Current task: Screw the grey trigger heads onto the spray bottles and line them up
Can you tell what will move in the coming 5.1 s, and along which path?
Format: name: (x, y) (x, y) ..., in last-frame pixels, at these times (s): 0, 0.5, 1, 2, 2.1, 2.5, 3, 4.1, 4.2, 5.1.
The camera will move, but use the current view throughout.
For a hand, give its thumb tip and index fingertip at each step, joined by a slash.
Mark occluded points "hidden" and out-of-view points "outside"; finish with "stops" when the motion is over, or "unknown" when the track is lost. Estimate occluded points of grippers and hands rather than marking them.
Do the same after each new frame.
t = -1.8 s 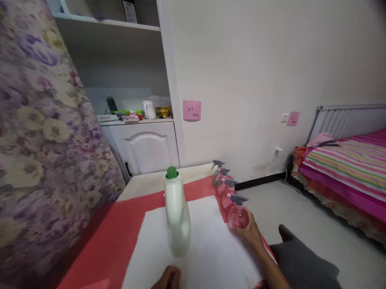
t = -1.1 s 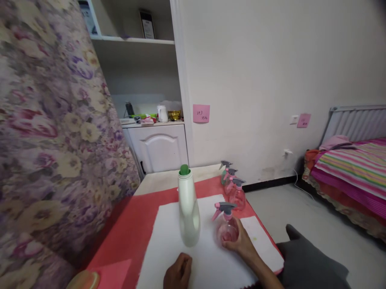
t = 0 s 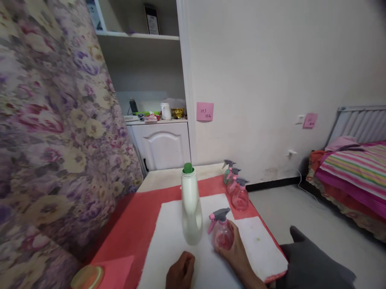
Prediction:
translucent pink spray bottle: (223, 237) (225, 230) (218, 240) (217, 255) (217, 255) (220, 258) (222, 260) (225, 259) (224, 258) (221, 256)
grey and pink trigger head: (220, 215) (220, 208) (215, 214) (210, 223) (210, 224) (209, 227) (212, 228) (216, 229) (214, 229) (207, 227)
right hand: (220, 247)/(228, 222) (223, 241)/(230, 217) (214, 257)/(220, 227) (220, 270)/(213, 233) (220, 267)/(213, 235) (218, 265)/(215, 236) (217, 273)/(219, 237) (222, 277)/(217, 240) (221, 271)/(219, 239) (217, 261)/(223, 239)

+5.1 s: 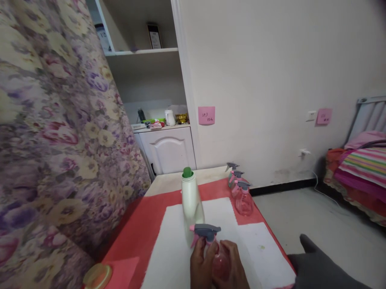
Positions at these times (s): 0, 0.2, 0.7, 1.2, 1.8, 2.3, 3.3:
grey and pink trigger head: (206, 232) (205, 233) (194, 223) (190, 225) (169, 232) (161, 243) (159, 245)
left hand: (216, 241)/(214, 238) (215, 242)/(213, 236) (205, 234)/(204, 226) (202, 237)/(202, 228) (169, 242)/(170, 227) (154, 250)/(159, 247) (143, 263)/(150, 245)

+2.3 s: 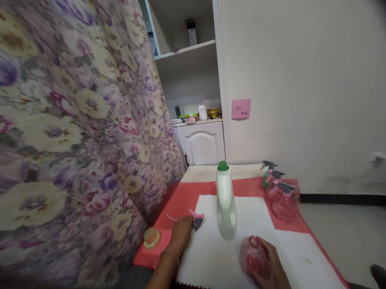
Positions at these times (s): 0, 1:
left hand: (192, 225)/(196, 224) (182, 233)/(187, 221)

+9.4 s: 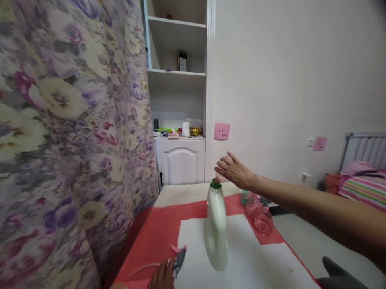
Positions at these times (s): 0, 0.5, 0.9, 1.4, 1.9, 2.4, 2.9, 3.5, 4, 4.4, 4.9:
translucent pink spray bottle: (224, 170) (248, 220) (250, 284) (251, 285) (249, 283) (250, 284) (254, 286) (257, 286) (258, 287) (262, 288) (261, 287)
grey and pink trigger head: (180, 259) (180, 259) (180, 259) (181, 242) (208, 225) (235, 229) (244, 248) (245, 249) stops
right hand: (226, 172)/(216, 171) (250, 228)/(244, 206) outside/(246, 260) outside/(245, 261) outside/(246, 259) outside/(247, 258) outside/(247, 258) outside/(248, 257) outside/(249, 256) (261, 272)/(253, 252) (254, 266)/(248, 256)

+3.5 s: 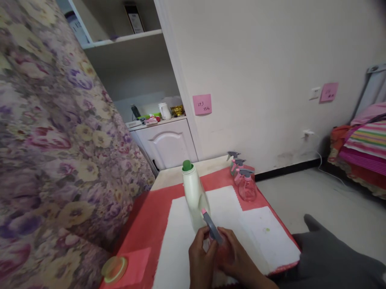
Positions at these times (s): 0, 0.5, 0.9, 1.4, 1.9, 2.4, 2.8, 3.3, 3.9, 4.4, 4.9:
translucent pink spray bottle: (223, 253) (223, 254) (220, 259) stops
left hand: (216, 238)/(215, 231) (215, 239)/(217, 230) (217, 240)/(216, 229) (216, 242)/(212, 226) (219, 249)/(216, 226) (215, 227)/(213, 235) (214, 228)/(215, 234) (214, 228)/(215, 235) stops
right hand: (222, 265)/(218, 230) (223, 266)/(218, 230) (222, 245)/(218, 228) (215, 242)/(210, 234) (217, 241)/(217, 239) (214, 238)/(216, 237) (215, 240)/(215, 237) (215, 239)/(215, 236) (216, 238)/(219, 235) (214, 238)/(212, 234) (214, 235)/(215, 236)

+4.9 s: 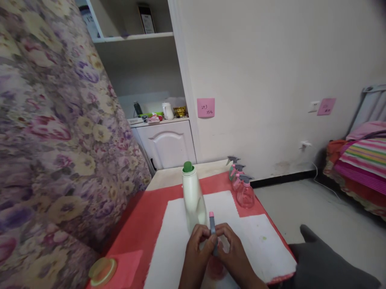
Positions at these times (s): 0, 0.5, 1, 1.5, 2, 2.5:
left hand: (216, 235)/(214, 241) (215, 235)/(214, 242) (215, 235)/(213, 241) (215, 235)/(212, 241) (215, 235)/(212, 242) (212, 243)/(215, 233)

